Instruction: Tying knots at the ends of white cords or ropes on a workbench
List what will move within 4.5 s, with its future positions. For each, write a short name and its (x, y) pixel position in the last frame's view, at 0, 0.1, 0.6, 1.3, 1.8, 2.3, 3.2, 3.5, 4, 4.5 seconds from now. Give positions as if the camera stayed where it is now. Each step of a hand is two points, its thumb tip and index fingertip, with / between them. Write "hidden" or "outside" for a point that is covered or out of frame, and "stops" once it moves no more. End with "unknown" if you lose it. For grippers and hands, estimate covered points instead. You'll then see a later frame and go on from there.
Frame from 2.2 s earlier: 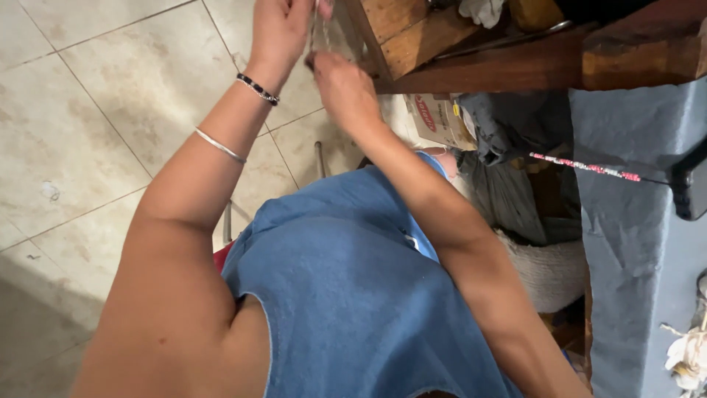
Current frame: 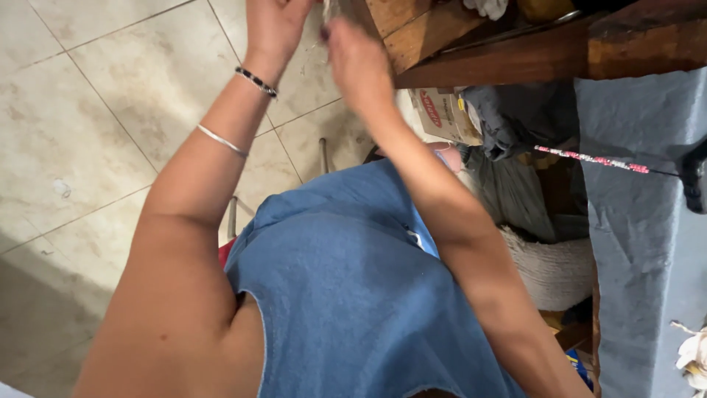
white braided cord: (327, 13) (316, 29) (317, 13) (315, 43) (315, 29) (313, 38) (319, 15) (319, 25) (315, 27) (316, 32)
left hand: outside/(294, 10) outside/(312, 13) outside/(313, 11) (304, 111)/(303, 119) outside/(308, 20) unknown
right hand: (333, 40)/(325, 37) (320, 72)/(313, 76) unknown

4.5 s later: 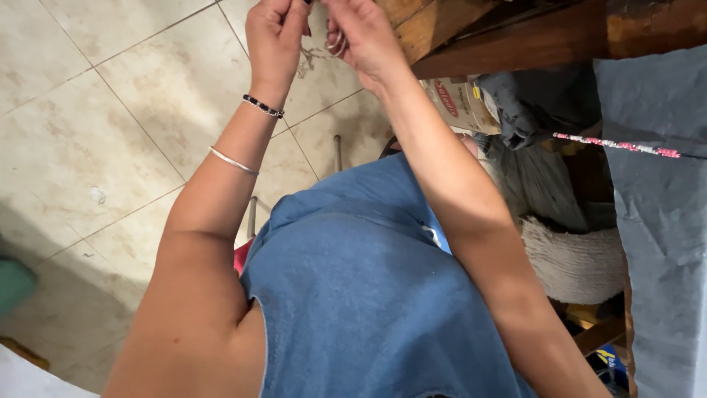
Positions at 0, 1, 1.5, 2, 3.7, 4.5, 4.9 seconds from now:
white braided cord: (313, 28) (307, 18) (304, 13) (316, 29) (321, 17) (323, 41) (321, 7)
left hand: outside/(302, 30) outside/(268, 32) (292, 10)/(302, 17) (319, 80)/(323, 89) (310, 2)/(313, 28) (314, 109)/(312, 114) (314, 9)/(322, 36)

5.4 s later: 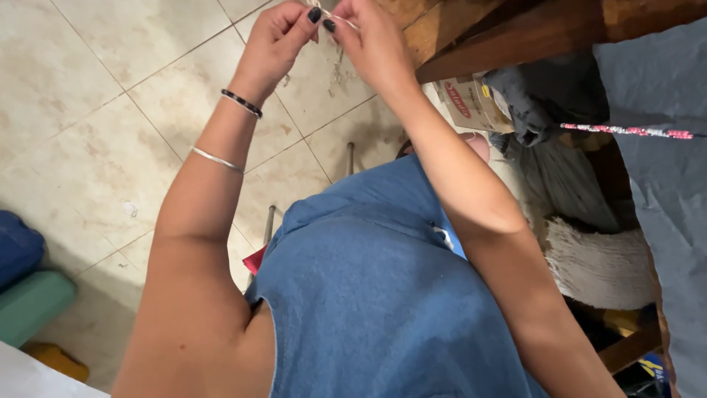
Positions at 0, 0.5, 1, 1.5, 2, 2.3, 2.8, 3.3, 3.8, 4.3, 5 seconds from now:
white braided cord: (321, 14) (322, 26) (313, 22) (326, 46) (327, 25) (324, 31) (319, 33) (339, 56) (334, 43) (332, 32) (316, 44)
left hand: (318, 11)/(315, 41) (316, 16)/(323, 35) (306, 36)/(315, 24) (281, 64)/(286, 70) (319, 17)/(313, 44) (322, 20)/(326, 38) (316, 41)/(326, 36) (349, 126)/(341, 129) (326, 21)/(331, 55) (321, 20)/(325, 42) (311, 46)/(314, 49)
right hand: (335, 20)/(338, 29) (357, 25)/(345, 4) (315, 27)/(303, 20) (323, 26)/(307, 16) (341, 26)/(342, 28) (335, 81)/(330, 80) (325, 39)/(312, 27) (335, 23)/(329, 21) (339, 27)/(331, 27) (354, 75)/(337, 70) (315, 42)/(316, 55)

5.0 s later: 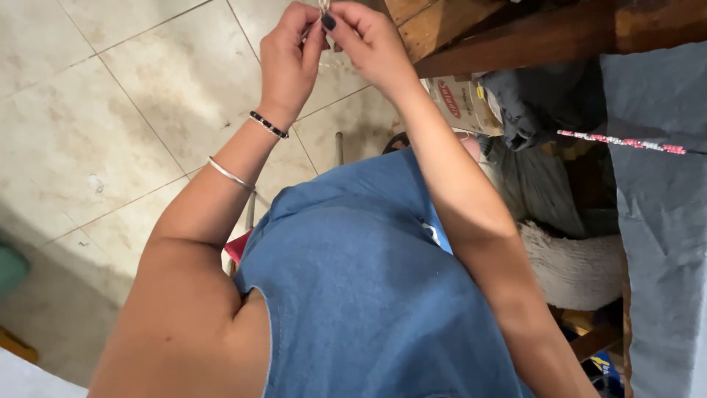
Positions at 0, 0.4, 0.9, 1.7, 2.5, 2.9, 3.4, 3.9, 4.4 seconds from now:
white braided cord: (326, 22) (325, 32) (333, 13) (328, 51) (326, 18) (336, 27) (341, 20) (338, 32) (326, 26)
left hand: (320, 24)/(323, 27) (329, 75)/(327, 86) (329, 8)/(334, 32) (336, 3)/(329, 27) (315, 42)/(316, 47) (299, 32)/(300, 7) (337, 15)/(337, 33) (330, 33)/(339, 39) (314, 34)/(321, 36)
right hand: (325, 20)/(324, 34) (328, 12)/(316, 8) (339, 16)/(327, 7) (349, 120)/(342, 126) (338, 10)/(321, 2) (338, 19)/(321, 14) (358, 51)/(352, 58) (346, 36)/outside (432, 63)/(426, 37)

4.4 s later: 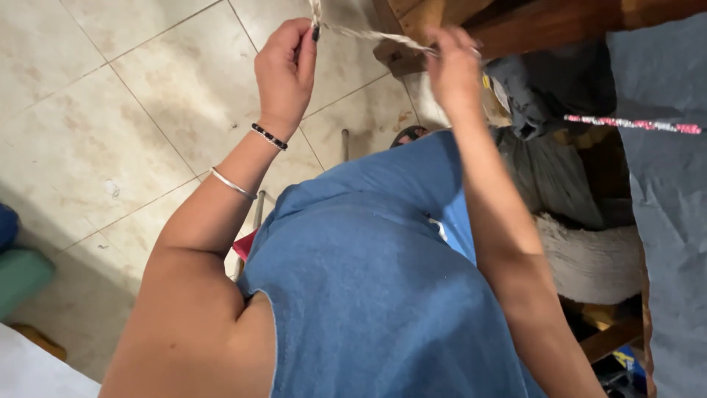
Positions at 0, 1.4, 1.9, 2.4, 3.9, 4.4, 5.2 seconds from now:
white braided cord: (323, 24) (332, 15) (342, 33) (328, 33) (343, 35) (335, 34) (335, 34)
left hand: (309, 33)/(317, 34) (337, 20)/(335, 49) (340, 24)/(346, 39) (324, 43)/(335, 44) (342, 32)/(349, 53) (329, 50)/(341, 54) (290, 99)/(287, 99)
right hand: (433, 56)/(426, 29) (347, 22)/(340, 15) (339, 76)/(333, 72) (332, 37)/(321, 35) (352, 86)/(357, 100) (335, 42)/(346, 64) (344, 38)/(328, 31)

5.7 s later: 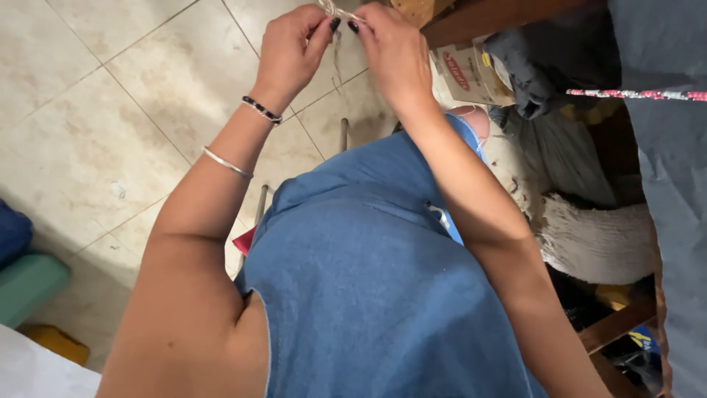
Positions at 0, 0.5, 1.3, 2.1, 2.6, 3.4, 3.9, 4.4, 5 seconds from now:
white braided cord: (335, 18) (328, 29) (319, 30) (336, 22) (334, 37) (322, 49) (322, 35) (339, 47) (324, 51)
left hand: (332, 19)/(328, 41) (327, 38)/(335, 48) (312, 61)/(304, 80) (334, 28)/(331, 56) (336, 44)/(344, 60) (337, 112)/(332, 119) (325, 37)/(323, 62) (342, 53)/(345, 66) (323, 64)/(332, 65)
right hand: (359, 23)/(357, 23) (329, 73)/(349, 81) (328, 34)/(320, 30) (369, 33)/(362, 27) (355, 35)/(347, 14) (324, 46)/(314, 41) (331, 40)/(325, 34) (343, 88)/(347, 108) (330, 55)/(321, 53)

